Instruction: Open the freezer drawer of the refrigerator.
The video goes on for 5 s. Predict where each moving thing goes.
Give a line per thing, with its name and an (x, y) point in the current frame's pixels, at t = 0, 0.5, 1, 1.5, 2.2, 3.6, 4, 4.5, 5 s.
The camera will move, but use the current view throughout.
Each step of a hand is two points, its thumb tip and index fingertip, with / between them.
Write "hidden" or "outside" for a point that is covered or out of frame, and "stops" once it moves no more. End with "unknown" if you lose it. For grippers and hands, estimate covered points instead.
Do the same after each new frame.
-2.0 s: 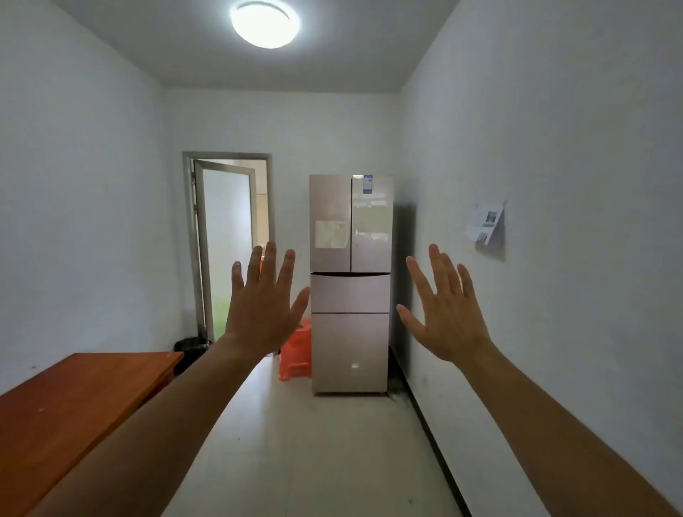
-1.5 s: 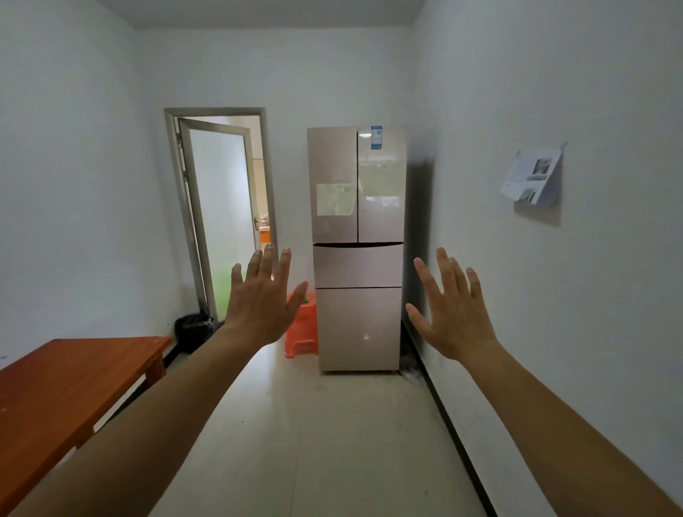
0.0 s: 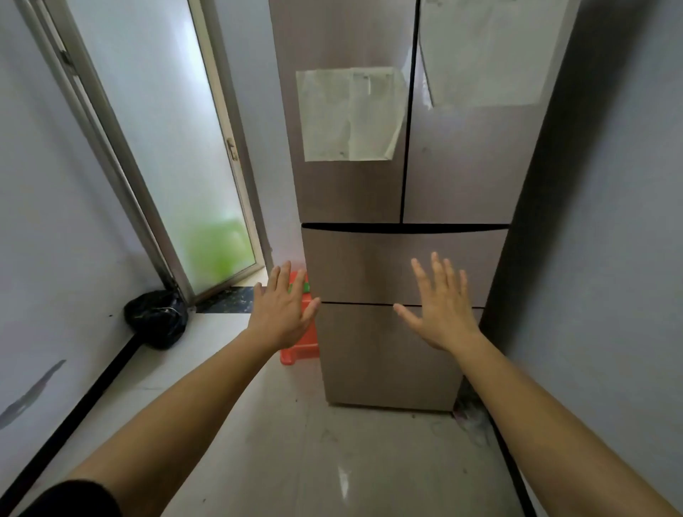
beige freezer compartment door: (397, 267) (397, 267) (404, 269) (412, 279) (460, 358) (552, 322) stops
left hand: (318, 295)/(302, 265) (311, 245)/(293, 232) (318, 238)/(309, 236) (316, 266)/(306, 261) (353, 298)/(348, 288) (362, 252)/(353, 222) (358, 253)/(354, 224) (360, 257)/(354, 222) (363, 265)/(358, 238)
right hand: (397, 302)/(418, 257) (345, 255)/(357, 230) (341, 256)/(355, 230) (344, 260)/(360, 256) (423, 309)/(460, 283) (399, 256)/(401, 257) (399, 245)/(397, 241) (396, 251)/(397, 246) (407, 251)/(404, 268)

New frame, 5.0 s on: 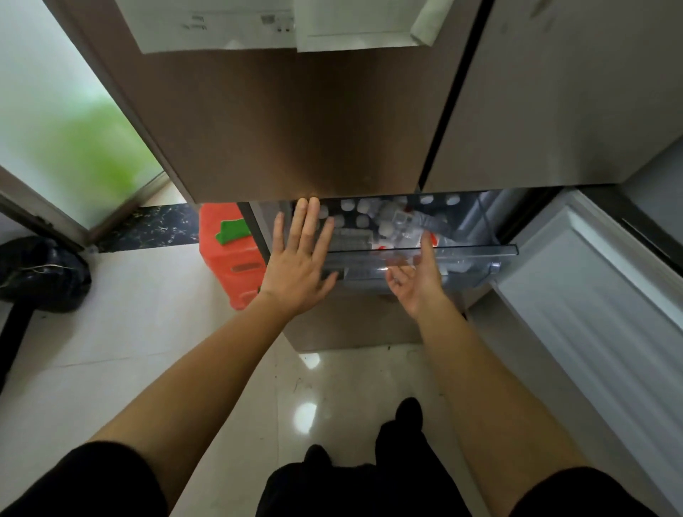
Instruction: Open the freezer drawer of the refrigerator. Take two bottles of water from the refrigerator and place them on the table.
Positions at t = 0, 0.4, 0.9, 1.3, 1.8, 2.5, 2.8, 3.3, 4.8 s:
clear plastic freezer drawer: (390, 245) (388, 246) (393, 266) (392, 262) (393, 265) (388, 269) stops
water bottle with red label: (418, 242) (418, 242) (418, 242) (418, 242) (427, 271) (427, 249) (485, 251) stops
water bottle with red label: (411, 221) (411, 221) (411, 221) (411, 221) (411, 221) (411, 221) (432, 242) (434, 243) (435, 225)
left hand: (341, 270)/(326, 215) (316, 275)/(315, 258) (303, 311)/(314, 293) (324, 308)/(319, 294) (325, 307)/(324, 289) (380, 249)/(340, 244) (418, 261)/(412, 222) (424, 264)/(421, 224) (443, 228)/(413, 217)
right hand: (420, 234)/(406, 249) (410, 256)/(406, 255) (410, 289)/(406, 292) (431, 276)/(441, 312) (415, 261)/(427, 250) (425, 271)/(432, 241) (470, 266)/(485, 237) (465, 265)/(489, 237) (464, 257)/(492, 237)

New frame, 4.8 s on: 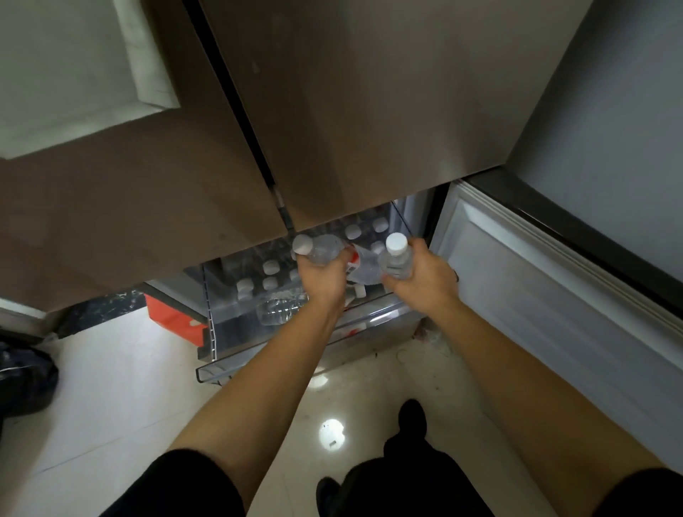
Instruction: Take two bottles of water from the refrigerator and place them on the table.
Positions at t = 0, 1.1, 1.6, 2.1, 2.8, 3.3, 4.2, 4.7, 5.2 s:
water bottle with red label: (397, 261) outside hidden hidden hidden hidden hidden hidden hidden
right hand: (381, 275)/(405, 245) outside unknown

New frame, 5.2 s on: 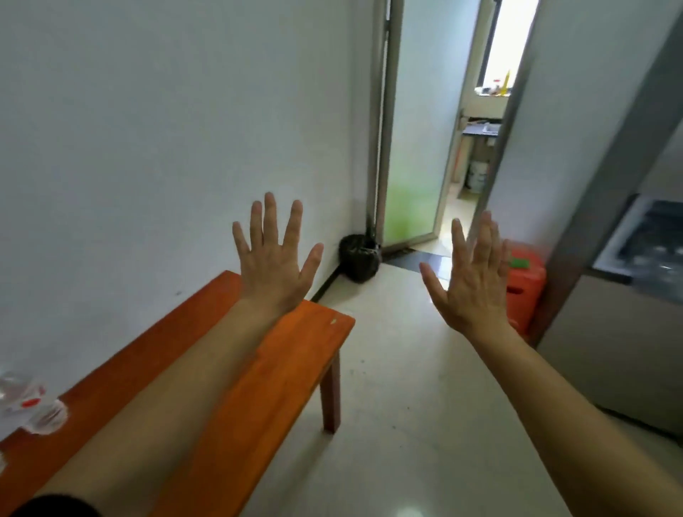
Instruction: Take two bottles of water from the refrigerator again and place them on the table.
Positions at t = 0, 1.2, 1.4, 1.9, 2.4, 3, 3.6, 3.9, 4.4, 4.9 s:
left hand: (317, 243)/(292, 201) outside outside outside outside outside outside outside stops
right hand: (427, 265)/(463, 221) outside outside outside outside outside outside outside outside outside

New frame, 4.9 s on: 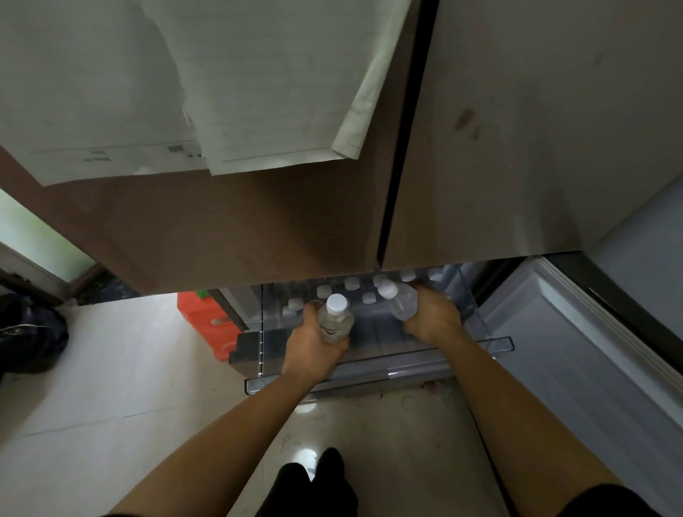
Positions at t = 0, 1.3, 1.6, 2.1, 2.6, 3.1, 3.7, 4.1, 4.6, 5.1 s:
water bottle with red label: (401, 301) outside hidden hidden hidden hidden hidden hidden hidden hidden

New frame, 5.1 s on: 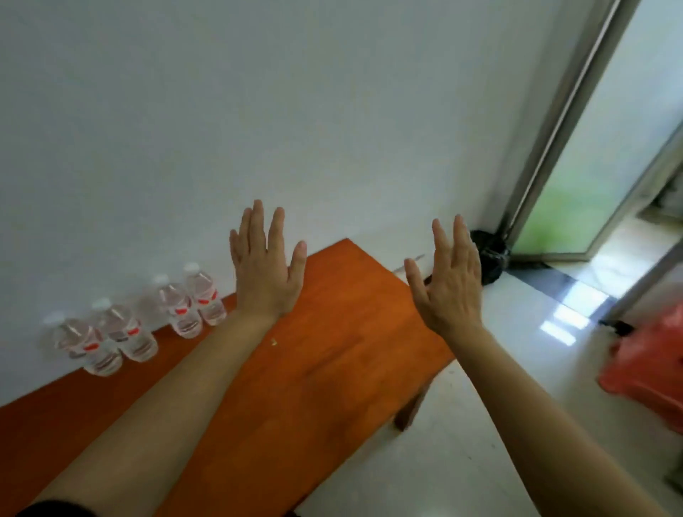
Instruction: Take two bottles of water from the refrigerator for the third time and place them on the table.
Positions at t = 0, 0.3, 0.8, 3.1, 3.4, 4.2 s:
left hand: (300, 241)/(279, 210) (602, 291)/(579, 235) outside outside outside outside
right hand: (410, 259)/(440, 220) outside outside outside outside outside

